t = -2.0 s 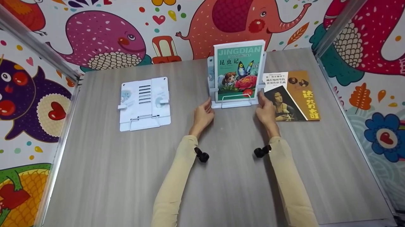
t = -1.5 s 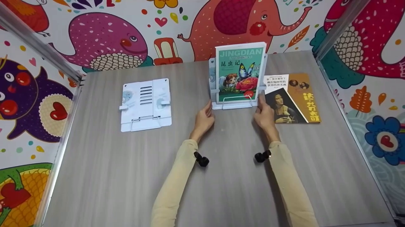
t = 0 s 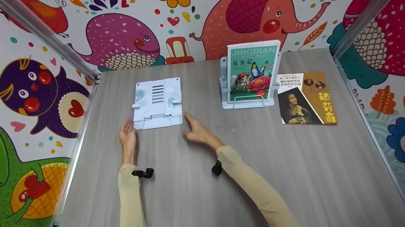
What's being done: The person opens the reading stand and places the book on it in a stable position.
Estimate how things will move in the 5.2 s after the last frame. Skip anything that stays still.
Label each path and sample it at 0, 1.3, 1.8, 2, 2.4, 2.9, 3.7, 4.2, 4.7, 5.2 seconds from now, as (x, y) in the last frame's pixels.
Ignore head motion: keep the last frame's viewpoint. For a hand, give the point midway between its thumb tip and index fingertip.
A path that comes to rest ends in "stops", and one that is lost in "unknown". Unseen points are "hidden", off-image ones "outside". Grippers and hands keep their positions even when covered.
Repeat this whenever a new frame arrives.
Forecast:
pale blue folding reading stand: (158, 103) (165, 115) (179, 127) (186, 133) (195, 141) (207, 147) (227, 143) stops
left hand: (131, 127) (141, 136) (152, 149) (159, 155) (169, 161) (179, 165) (199, 159) (191, 140) (202, 123) (202, 126)
right hand: (184, 124) (190, 132) (207, 142) (215, 144) (226, 153) (237, 161) (258, 158) (257, 160) (248, 165) (249, 167)

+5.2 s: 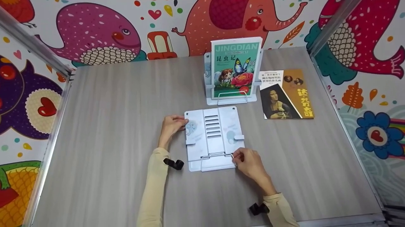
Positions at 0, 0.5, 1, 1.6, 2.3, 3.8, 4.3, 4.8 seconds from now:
pale blue folding reading stand: (214, 139) (214, 139) (214, 139) (214, 139) (214, 138) (218, 146) (218, 151) (220, 150)
left hand: (187, 123) (187, 123) (187, 123) (187, 123) (186, 125) (181, 139) (182, 150) (184, 133)
right hand: (234, 162) (235, 163) (234, 164) (234, 164) (245, 141) (254, 128) (258, 142) (260, 155)

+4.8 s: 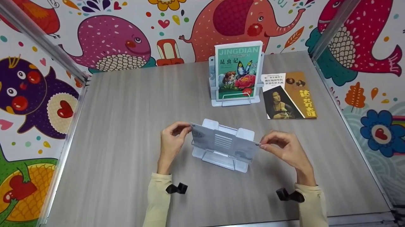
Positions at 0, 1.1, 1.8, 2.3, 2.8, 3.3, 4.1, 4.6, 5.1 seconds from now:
pale blue folding reading stand: (223, 145) (224, 140) (223, 142) (225, 141) (229, 140) (231, 140) (231, 139) stops
left hand: (190, 130) (221, 106) (221, 106) (224, 106) (234, 106) (241, 107) (232, 106) (230, 107) (214, 110)
right hand: (262, 149) (230, 167) (239, 156) (241, 154) (242, 153) (244, 153) (251, 164) (251, 164) (262, 152)

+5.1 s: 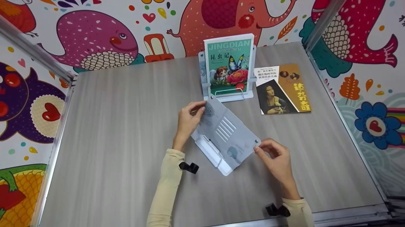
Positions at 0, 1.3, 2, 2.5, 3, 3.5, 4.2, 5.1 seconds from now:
pale blue folding reading stand: (223, 136) (212, 130) (210, 134) stops
ochre and white Da Vinci book: (283, 89) (283, 89) (283, 89) (283, 89) (281, 89) (288, 101) (311, 102) (276, 99)
left hand: (205, 108) (181, 128) (188, 124) (278, 131) (271, 116) (268, 120) (275, 125) (232, 120)
right hand: (256, 151) (245, 131) (261, 123) (302, 108) (311, 111) (316, 124) (320, 132) (281, 121)

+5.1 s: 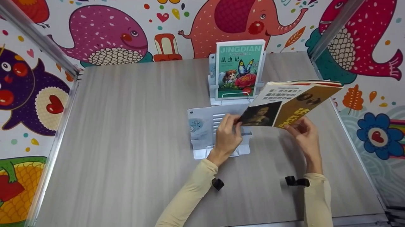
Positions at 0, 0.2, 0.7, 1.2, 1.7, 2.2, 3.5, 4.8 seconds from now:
pale blue folding reading stand: (217, 131) (217, 131) (217, 131) (217, 131) (217, 131) (217, 131) (221, 137) (191, 127)
ochre and white Da Vinci book: (285, 104) (275, 104) (255, 105) (233, 106) (224, 110) (223, 117) (223, 124) (191, 116)
left hand: (241, 122) (232, 123) (215, 125) (201, 129) (197, 133) (195, 135) (191, 145) (166, 143)
right hand: (288, 126) (280, 125) (265, 124) (253, 125) (249, 128) (248, 132) (250, 145) (221, 141)

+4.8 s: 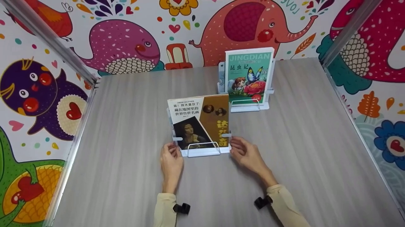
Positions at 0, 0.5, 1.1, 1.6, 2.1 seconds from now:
pale blue folding reading stand: (201, 134) (195, 129) (190, 116) (189, 105) (188, 98)
ochre and white Da Vinci book: (201, 123) (194, 118) (188, 106) (187, 95) (187, 90)
left hand: (176, 149) (174, 147) (170, 135) (169, 125) (168, 119)
right hand: (230, 148) (219, 147) (212, 136) unknown

